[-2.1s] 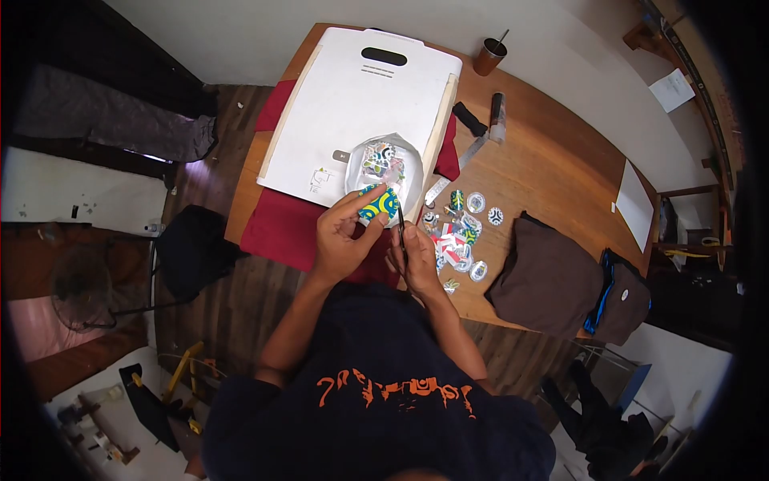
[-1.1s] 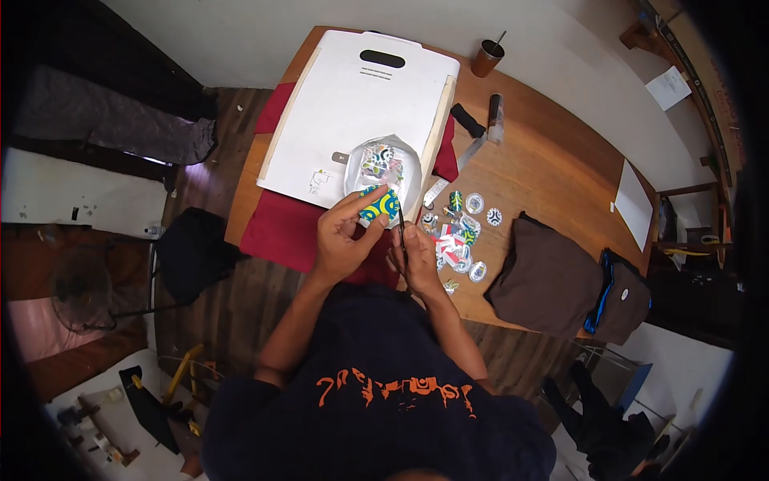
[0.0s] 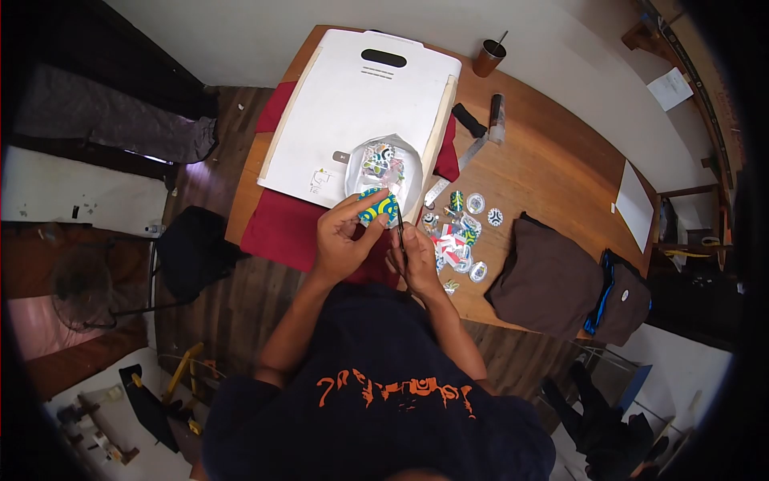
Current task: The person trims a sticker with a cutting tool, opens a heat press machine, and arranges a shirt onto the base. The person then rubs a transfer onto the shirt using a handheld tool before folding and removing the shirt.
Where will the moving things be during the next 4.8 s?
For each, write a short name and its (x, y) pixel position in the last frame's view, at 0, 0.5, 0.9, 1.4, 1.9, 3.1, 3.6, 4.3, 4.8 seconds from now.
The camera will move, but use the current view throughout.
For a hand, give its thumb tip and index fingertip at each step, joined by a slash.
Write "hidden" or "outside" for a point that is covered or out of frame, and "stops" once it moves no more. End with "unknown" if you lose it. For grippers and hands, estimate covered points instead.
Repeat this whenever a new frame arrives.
left hand: (383, 217)/(385, 190) (385, 218)/(385, 189) (386, 218)/(386, 189) (385, 217)/(385, 188) (385, 220)/(387, 191) (382, 213)/(384, 189) (377, 204)/(372, 176) (378, 207)/(371, 178) (385, 213)/(378, 183)

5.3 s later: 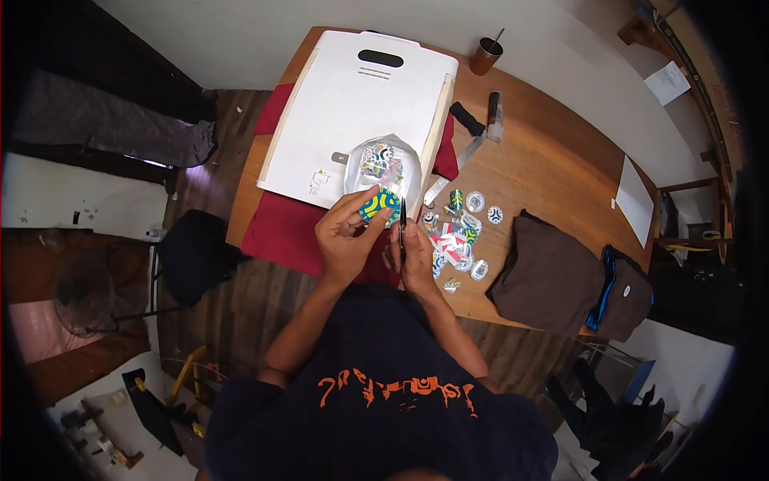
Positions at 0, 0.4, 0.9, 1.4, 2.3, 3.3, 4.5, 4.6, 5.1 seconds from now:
round teal and yellow sticker: (380, 207) (375, 201) (374, 205) (378, 209) (372, 197) (360, 204) (341, 212) (340, 211) (343, 195)
small black scissors: (402, 226) (403, 226) (399, 228) (401, 227) (413, 209) (403, 199) (385, 217) (383, 214) (390, 198)
left hand: (384, 214)/(375, 185) (377, 207)/(370, 183) (376, 208)/(374, 187) (380, 210)/(378, 189) (375, 205)/(370, 179) (359, 212)/(364, 192) (338, 217)/(346, 198) (338, 215)/(346, 195) (340, 199)/(348, 182)
right hand: (411, 225)/(391, 240) (412, 227)/(391, 240) (408, 228)/(389, 243) (409, 226)/(390, 242) (404, 211)/(395, 213) (376, 189)/(376, 193) (354, 210)/(359, 207) (353, 208)/(359, 205) (361, 190)/(364, 188)

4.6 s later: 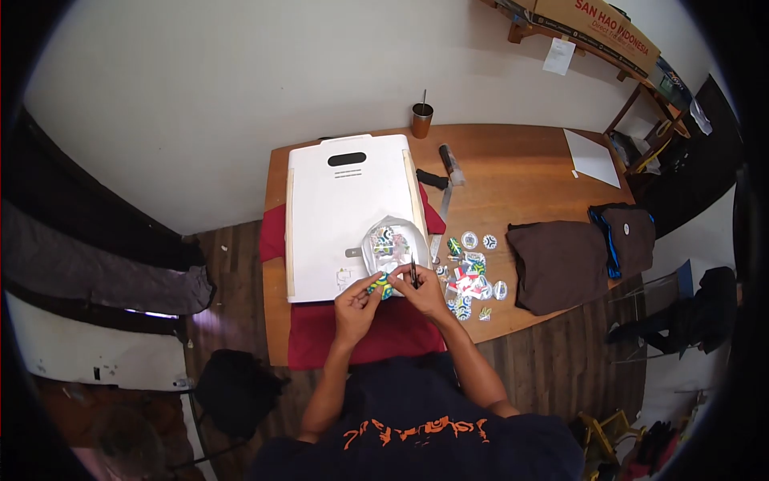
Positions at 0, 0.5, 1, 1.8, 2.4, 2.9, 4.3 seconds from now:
round teal and yellow sticker: (380, 286) (378, 273) (371, 265) (372, 267) (373, 267) (373, 268) hidden
small black scissors: (413, 274) (414, 259) (404, 272) (395, 279) stops
left hand: (380, 289)/(379, 272) (377, 276)/(378, 261) (374, 268)/(372, 251) stops
right hand: (389, 280)/(392, 277) (390, 263)/(390, 261) (408, 267)/(390, 276) (402, 277)/(386, 293) stops

